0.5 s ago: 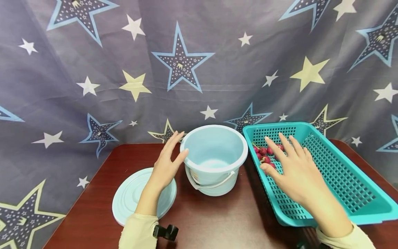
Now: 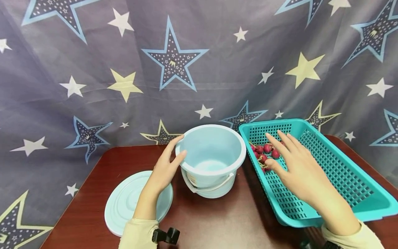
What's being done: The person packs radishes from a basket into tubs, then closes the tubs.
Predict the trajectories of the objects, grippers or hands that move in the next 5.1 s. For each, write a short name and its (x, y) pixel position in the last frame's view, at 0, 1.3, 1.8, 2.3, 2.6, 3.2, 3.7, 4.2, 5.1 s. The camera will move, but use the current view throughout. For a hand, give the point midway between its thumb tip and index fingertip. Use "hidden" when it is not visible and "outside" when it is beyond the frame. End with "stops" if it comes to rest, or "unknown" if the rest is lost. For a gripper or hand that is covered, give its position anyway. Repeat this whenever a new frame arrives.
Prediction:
red radish with thin root: (275, 154) (275, 154) (275, 154) (275, 154) (275, 154) (275, 152) (279, 145) (271, 133) (222, 148)
right hand: (261, 147) (259, 142) (263, 143) (271, 150) (270, 152) (271, 150) (273, 141) (267, 129) (220, 144)

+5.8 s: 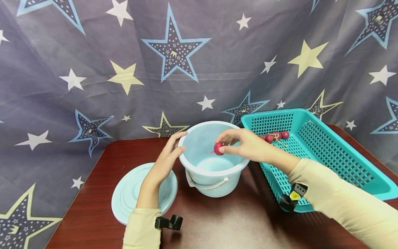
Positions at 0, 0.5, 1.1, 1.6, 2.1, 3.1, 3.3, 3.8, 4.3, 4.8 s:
red radish with thin root: (219, 149) (214, 154) (208, 160) stops
red radish with green leaf: (270, 156) (270, 156) (270, 156) (270, 156) (270, 156) (270, 156) (270, 156) (270, 155) (273, 148) (273, 137)
right hand: (214, 147) (214, 144) (227, 129) (253, 121) (263, 131) (265, 154) (264, 154) (264, 155) (266, 146) (266, 135)

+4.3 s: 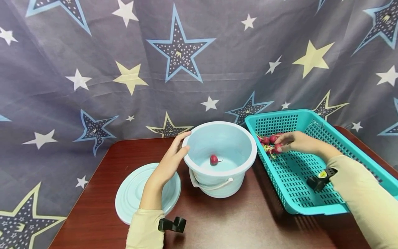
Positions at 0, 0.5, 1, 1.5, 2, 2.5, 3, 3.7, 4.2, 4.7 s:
red radish with green leaf: (278, 149) (278, 138) (278, 130) (278, 118) (264, 118) (248, 126) (238, 137) (236, 161) hidden hidden
right hand: (271, 147) (271, 136) (271, 127) (271, 116) (258, 116) (242, 123) (231, 136) (234, 132) (248, 122) (257, 128)

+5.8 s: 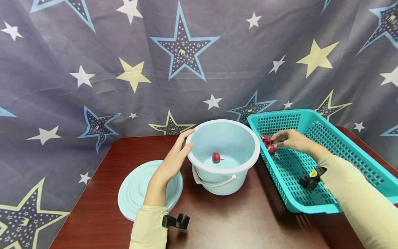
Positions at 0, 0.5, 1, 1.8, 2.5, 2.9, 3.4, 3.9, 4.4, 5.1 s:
red radish with yellowish stem: (271, 149) (271, 148) (271, 148) (271, 137) (269, 127) (270, 120) (268, 117) (264, 123) (245, 134) (224, 144)
right hand: (268, 144) (264, 149) (264, 149) (263, 135) (261, 126) (262, 118) (259, 115) (255, 121) (238, 131) (217, 143)

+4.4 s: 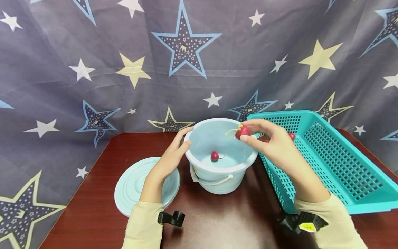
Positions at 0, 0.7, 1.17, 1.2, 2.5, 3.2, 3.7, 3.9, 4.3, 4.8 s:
red radish with yellowish stem: (244, 133) (222, 143) (217, 147) (217, 147) (206, 160) stops
right hand: (237, 130) (216, 142) (210, 146) (210, 146) (228, 132) (256, 115) (265, 127) (264, 138) (263, 157) (263, 160)

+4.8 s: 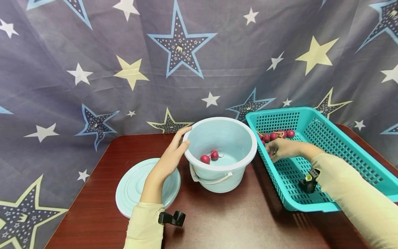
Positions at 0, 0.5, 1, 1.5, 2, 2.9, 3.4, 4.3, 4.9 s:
small round red radish: (267, 148) (269, 148) (270, 139) (273, 126) (269, 119) (248, 122) (237, 130) (236, 163) (236, 163)
right hand: (263, 158) (263, 155) (263, 138) (266, 126) (262, 118) (242, 121) (233, 129) (245, 118) (256, 132)

